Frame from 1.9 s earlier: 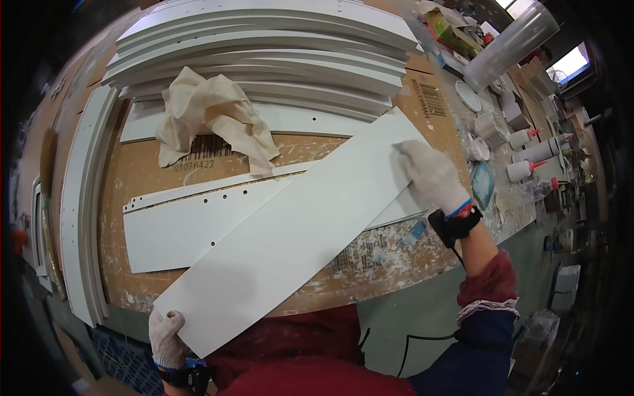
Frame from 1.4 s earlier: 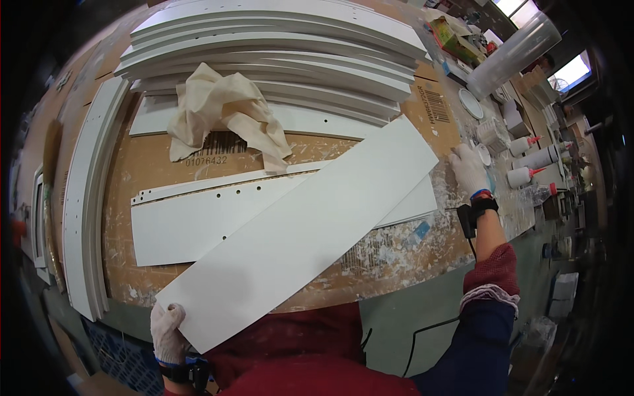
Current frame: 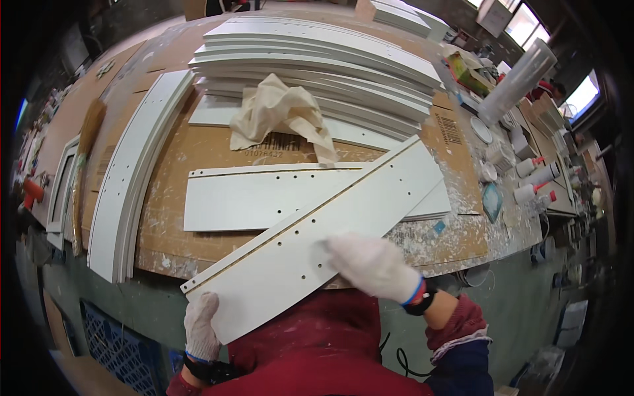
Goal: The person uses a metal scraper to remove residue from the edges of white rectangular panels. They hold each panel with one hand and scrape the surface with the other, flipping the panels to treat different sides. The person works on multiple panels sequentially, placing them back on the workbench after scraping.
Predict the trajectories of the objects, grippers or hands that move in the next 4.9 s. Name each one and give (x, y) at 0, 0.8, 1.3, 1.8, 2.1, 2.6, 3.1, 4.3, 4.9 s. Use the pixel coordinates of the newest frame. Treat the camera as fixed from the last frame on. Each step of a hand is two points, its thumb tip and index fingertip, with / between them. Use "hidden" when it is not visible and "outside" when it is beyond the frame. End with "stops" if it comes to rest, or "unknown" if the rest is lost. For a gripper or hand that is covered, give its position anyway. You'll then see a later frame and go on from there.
white rectangular panel: (322, 233) (329, 243) (335, 230) (323, 234) (231, 204) (119, 171) (117, 175) (117, 169) (117, 169)
white rectangular panel: (277, 196) (277, 196) (277, 196) (277, 196) (277, 196) (277, 196) (277, 196) (329, 200) (318, 209)
small metal scraper blade: (323, 244) hidden hidden (266, 271) (366, 253) (335, 243) (370, 219) (445, 167) (438, 169)
left hand: (211, 296)/(214, 290) (226, 319)/(234, 319) (238, 316)/(245, 285) (221, 338)/(226, 307) (153, 351)/(154, 324) (93, 279)/(93, 266) (93, 273)/(109, 296) (209, 233)/(191, 201) (205, 247)/(180, 222)
right hand: (333, 259)/(328, 244) (440, 161)/(444, 158) (245, 267)/(238, 262) (279, 299)/(273, 282) (367, 278)/(379, 269) (340, 266)/(341, 253) (376, 234)/(376, 226) (446, 183)/(450, 183) (436, 177)/(443, 179)

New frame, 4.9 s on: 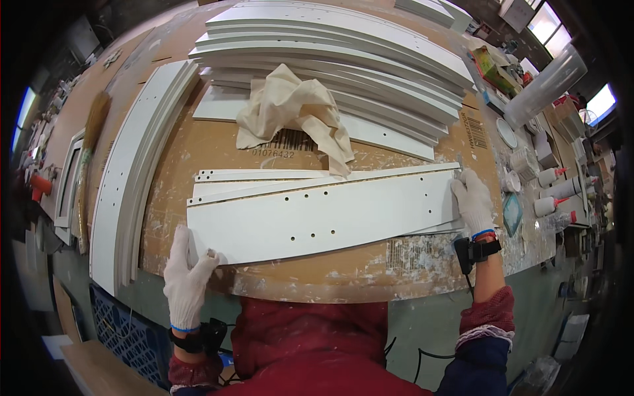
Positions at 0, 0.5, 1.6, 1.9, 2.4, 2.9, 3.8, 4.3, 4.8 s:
white rectangular panel: (327, 215) (336, 266) (321, 273) (322, 276) (353, 255) (357, 247) (334, 269) (335, 266) (363, 249)
small metal scraper blade: (459, 173) (435, 163) (249, 256) (380, 185) (486, 169) (411, 180) hidden hidden hidden
left hand: (206, 255)/(180, 228) (247, 319)/(255, 301) (260, 322)/(267, 298) (258, 326)/(265, 297) (241, 321)/(241, 295) (223, 273)/(255, 264) (225, 271)/(264, 260) (214, 271)/(264, 256) (251, 286)/(264, 272)
right hand: (455, 183)/(462, 184) (437, 169)/(444, 165) (257, 268)/(268, 259) (381, 194)/(388, 187) (484, 173)/(489, 172) (416, 190)/(416, 184) (258, 321)/(255, 317) (281, 331)/(273, 321) (504, 200)/(508, 202)

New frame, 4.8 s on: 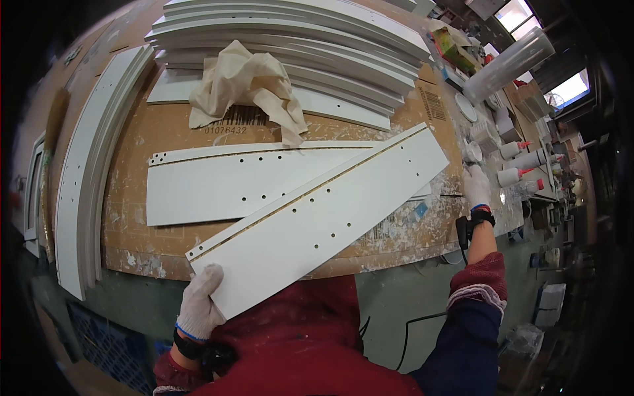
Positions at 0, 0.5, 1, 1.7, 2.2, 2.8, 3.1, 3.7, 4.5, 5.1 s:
white rectangular panel: (322, 216) (313, 221) (334, 236) (288, 228) (289, 227) (293, 221) (288, 224) (290, 224) (288, 226) (290, 230)
small metal scraper blade: hidden (439, 163) (388, 195) (259, 265) (425, 146) (416, 151) (389, 168) (418, 158) (371, 185) (400, 163)
left hand: (213, 270)/(226, 255) (201, 304)/(181, 274) (239, 332)/(231, 308) (178, 309)/(182, 297) (171, 308)/(178, 297) (181, 316)/(182, 303) (170, 313)/(177, 306) (172, 310)/(177, 302) (157, 308)/(163, 309) (160, 311)/(166, 302)
right hand: (466, 171)/(470, 173) (444, 157)/(440, 161) (462, 140)/(458, 147) (277, 275)/(267, 266) (424, 155)/(428, 148) (419, 162)/(422, 157) (401, 175)/(402, 166) (420, 169)/(421, 162) (380, 196)/(380, 186) (404, 182)/(402, 168)

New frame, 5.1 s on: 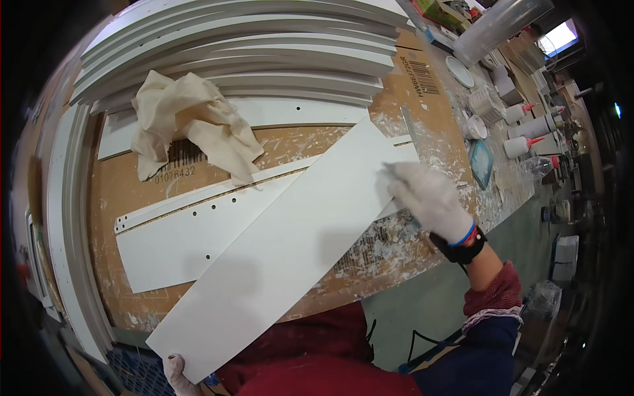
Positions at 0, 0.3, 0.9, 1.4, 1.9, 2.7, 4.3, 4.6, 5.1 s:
white rectangular panel: (282, 244) (288, 247) (289, 251) (282, 253) (245, 286) (224, 305) (235, 282) stops
small metal scraper blade: (388, 168) (412, 147) (419, 149) (364, 115) (337, 133) (264, 225) (192, 333) (196, 326) (204, 308)
left hand: (174, 353)/(177, 341) (172, 353)/(174, 341) (173, 353)/(173, 349) (178, 350)/(183, 345) (154, 338)/(169, 318) (203, 335)/(181, 322) (211, 319)/(188, 304) stops
right hand: (396, 193)/(393, 175) (417, 160)/(415, 146) (420, 163)/(420, 152) (371, 126)/(370, 116) (340, 143)/(347, 132) (265, 257)/(264, 238) (210, 344)/(198, 334) (199, 361)/(185, 352) (221, 326)/(211, 308)

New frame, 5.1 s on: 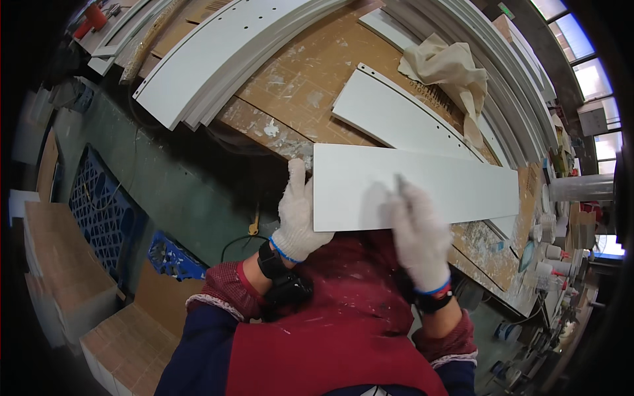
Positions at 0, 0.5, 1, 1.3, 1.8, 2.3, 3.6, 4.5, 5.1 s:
white rectangular panel: (418, 188) (419, 190) (419, 191) (423, 194) (424, 193) (399, 196) (391, 206) (393, 204) (392, 211)
small metal scraper blade: (400, 182) (427, 191) (386, 187) (468, 202) (466, 199) (519, 225) hidden hidden hidden
blue putty scraper: (500, 246) (500, 246) (500, 246) (500, 246) (500, 246) (500, 246) (501, 249) (530, 188) (530, 187)
left hand: (341, 201)/(339, 173) (352, 200)/(346, 165) (350, 199)/(344, 174) (330, 187)/(342, 182) (323, 198)/(328, 191) (271, 190)/(277, 187) (249, 208)/(251, 206) stops
right hand: (399, 205)/(404, 187) (425, 207)/(431, 196) (390, 212)/(392, 194) (459, 216)/(462, 207) (467, 214)/(469, 206) (518, 229)/(520, 232) (500, 246)/(500, 253) (528, 194)/(529, 185) (527, 193)/(529, 185)

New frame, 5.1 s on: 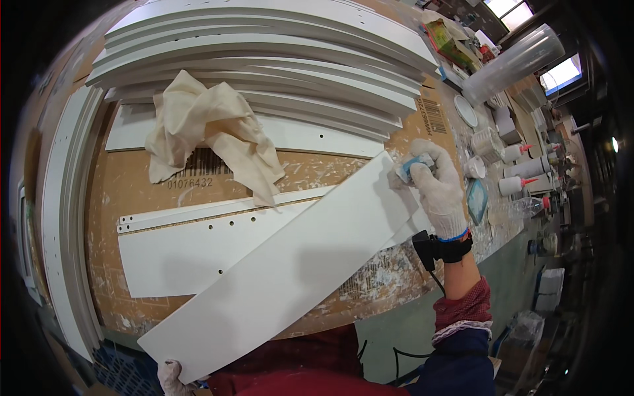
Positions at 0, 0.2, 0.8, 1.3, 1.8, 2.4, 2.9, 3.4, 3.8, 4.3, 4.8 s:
white rectangular panel: (285, 265) (285, 266) (286, 267) (284, 266) (283, 256) (285, 260) (283, 261) (277, 250) (279, 249) (282, 262) (284, 265)
blue putty scraper: (408, 168) (413, 157) (405, 145) (430, 148) (497, 169) (480, 163) (483, 163) (494, 186) (493, 183) (416, 153) (405, 143)
left hand: (172, 360)/(176, 351) (172, 361)/(174, 343) (173, 361)/(174, 347) (169, 360)/(172, 351) (165, 335)/(169, 325) (166, 330)/(170, 321) (165, 332)/(169, 322) (165, 324)/(170, 314) (161, 337)/(166, 326) (164, 355)/(169, 348) (164, 357)/(169, 349)
right hand: (416, 166)/(415, 148) (418, 155)/(420, 137) (398, 146)/(403, 131) (436, 149)/(436, 135) (492, 168)/(498, 159) (478, 167)/(482, 157) (481, 166)/(487, 157) (491, 187)/(500, 181) (488, 186)/(496, 179) (413, 160)/(416, 139) (404, 151)/(405, 130)

